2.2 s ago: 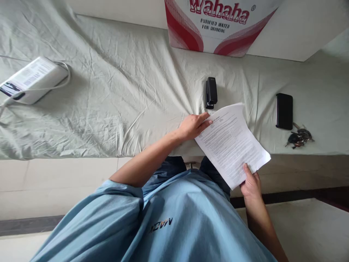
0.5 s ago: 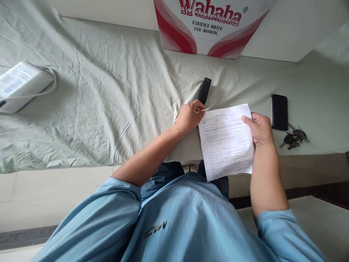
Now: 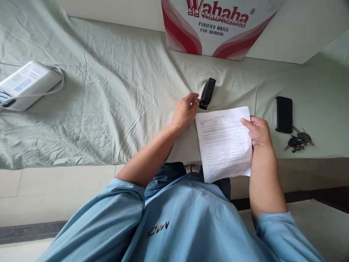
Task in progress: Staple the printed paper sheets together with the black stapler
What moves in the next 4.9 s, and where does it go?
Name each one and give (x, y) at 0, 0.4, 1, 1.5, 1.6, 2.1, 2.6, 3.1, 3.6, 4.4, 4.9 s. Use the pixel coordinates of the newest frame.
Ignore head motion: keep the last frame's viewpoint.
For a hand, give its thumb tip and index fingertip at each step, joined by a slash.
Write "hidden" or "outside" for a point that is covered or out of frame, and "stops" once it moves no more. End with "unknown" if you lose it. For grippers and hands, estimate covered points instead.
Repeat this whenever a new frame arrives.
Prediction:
stack of printed paper sheets: (225, 144) (226, 142) (224, 138) (224, 138) (225, 141) (226, 146) (225, 129) (223, 128) (222, 129) (219, 126) (222, 129)
black stapler: (207, 94) (208, 93) (210, 92) (213, 93) (212, 95) (211, 87) stops
left hand: (193, 102)/(199, 98) (197, 106)/(201, 103) (197, 103)/(208, 94) (200, 106)/(210, 98) (200, 106)/(210, 97) (200, 99)/(203, 96) (210, 108)/(201, 113) (208, 103)/(196, 108) (209, 103)/(195, 112) (203, 99)/(201, 98) (204, 100)/(204, 110)
right hand: (237, 120)/(241, 122) (239, 116)/(243, 119) (243, 115)/(247, 124) (242, 114)/(246, 123) (240, 116)/(242, 120) (242, 126)/(243, 121) (246, 113)/(249, 111) (252, 113)/(253, 109) (252, 113)/(251, 110) (250, 114)/(252, 113) (253, 113)/(252, 114)

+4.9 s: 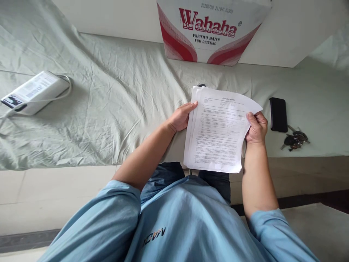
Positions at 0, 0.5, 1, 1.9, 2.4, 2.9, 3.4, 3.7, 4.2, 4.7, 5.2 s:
left hand: (199, 101)/(201, 112) (201, 104)/(199, 110) (200, 102)/(200, 108) (203, 110)/(204, 110) (204, 109)/(206, 111) (202, 106)/(206, 114) (201, 104)/(206, 112) (202, 104)/(206, 113) (202, 105)/(207, 113) (201, 105)/(206, 112) (209, 111)/(209, 121)
right hand: (247, 113)/(247, 114) (251, 111)/(253, 114) (250, 111)/(252, 108) (250, 111)/(251, 115) (248, 113)/(249, 116) (247, 113)/(249, 116) (247, 114)/(247, 118) (246, 114)/(246, 119) (246, 113)/(248, 118) (246, 112)/(247, 114) (249, 112)/(250, 115)

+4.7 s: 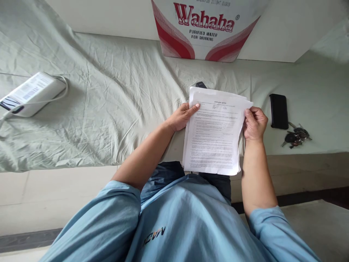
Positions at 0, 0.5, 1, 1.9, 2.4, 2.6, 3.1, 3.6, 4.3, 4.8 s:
stack of printed paper sheets: (214, 131) (217, 132) (216, 133) (215, 132) (214, 132) (215, 132) (215, 138) (220, 145) (231, 148) (226, 148)
black stapler: (200, 85) (200, 85) (200, 85) (200, 85) (200, 85) (200, 85) (200, 85) (200, 85) (207, 92) (206, 93)
left hand: (199, 103)/(204, 110) (207, 109)/(208, 120) (205, 106)/(207, 118) (206, 106)/(207, 118) (204, 105)/(207, 117) (205, 105)/(206, 118) (200, 96)/(200, 110) (200, 104)/(198, 111) (206, 106)/(215, 98) (195, 109)/(199, 94)
right hand: (246, 110)/(247, 111) (248, 109)/(249, 112) (246, 110)/(248, 113) (246, 110)/(247, 114) (245, 109)/(248, 110) (248, 109)/(249, 104) (239, 114)/(241, 118) (240, 113)/(243, 118) (238, 112)/(243, 115) (235, 111)/(240, 116)

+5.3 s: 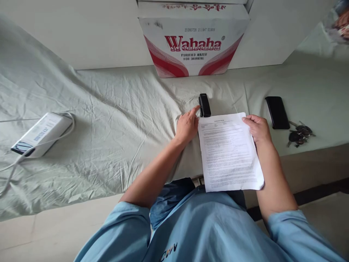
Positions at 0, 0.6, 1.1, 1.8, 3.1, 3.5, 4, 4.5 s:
stack of printed paper sheets: (229, 152) (230, 152) (230, 151) (233, 150) (221, 142) (220, 143) (220, 146) (220, 146)
left hand: (195, 119)/(199, 108) (197, 115)/(198, 118) (197, 115)/(208, 109) (197, 106)/(200, 119) (200, 112)/(198, 119) (201, 110)/(194, 120) (203, 112)/(198, 121) (204, 113)/(195, 123)
right hand: (240, 119)/(243, 121) (238, 118)/(243, 121) (241, 117)/(246, 120) (257, 120)/(259, 124) (247, 116)/(246, 119) stops

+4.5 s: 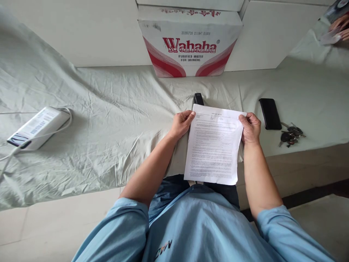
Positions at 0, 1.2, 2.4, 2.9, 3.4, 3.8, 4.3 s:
stack of printed paper sheets: (214, 144) (210, 145) (212, 146) (230, 157) (229, 147) (224, 147) (227, 143)
black stapler: (198, 100) (198, 100) (198, 100) (198, 100) (198, 104) (200, 100) (195, 93)
left hand: (199, 111)/(191, 122) (198, 110)/(191, 121) (193, 107)/(191, 115) (196, 117)/(200, 115) (195, 106)/(200, 98) (203, 114)/(202, 104) (201, 112)/(206, 106)
right hand: (239, 116)/(242, 120) (204, 107)/(200, 107) (233, 121)/(233, 123) (230, 124)/(235, 127) (232, 117)/(236, 120) (231, 112)/(233, 117) (231, 105)/(233, 109)

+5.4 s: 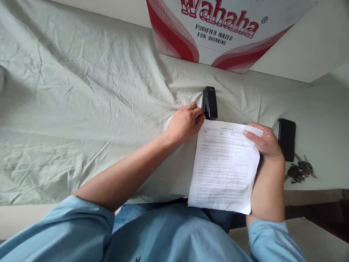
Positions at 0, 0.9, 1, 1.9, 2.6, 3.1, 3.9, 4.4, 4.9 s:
stack of printed paper sheets: (226, 166) (228, 159) (228, 158) (229, 154) (228, 154) (229, 153) (228, 155) stops
left hand: (202, 115)/(202, 120) (205, 119)/(199, 122) (203, 122)/(196, 124) (210, 118)/(192, 123) (212, 115)/(191, 124) (212, 114)/(189, 123) (209, 117)/(190, 125) (207, 116)/(191, 123) (204, 115)/(191, 122)
right hand: (241, 132)/(243, 133) (254, 126)/(259, 125) (257, 125)/(260, 123) (265, 123)/(267, 123) (267, 123)/(269, 124) (268, 120)/(273, 121) (263, 119)/(266, 122) (261, 119)/(264, 123) unknown

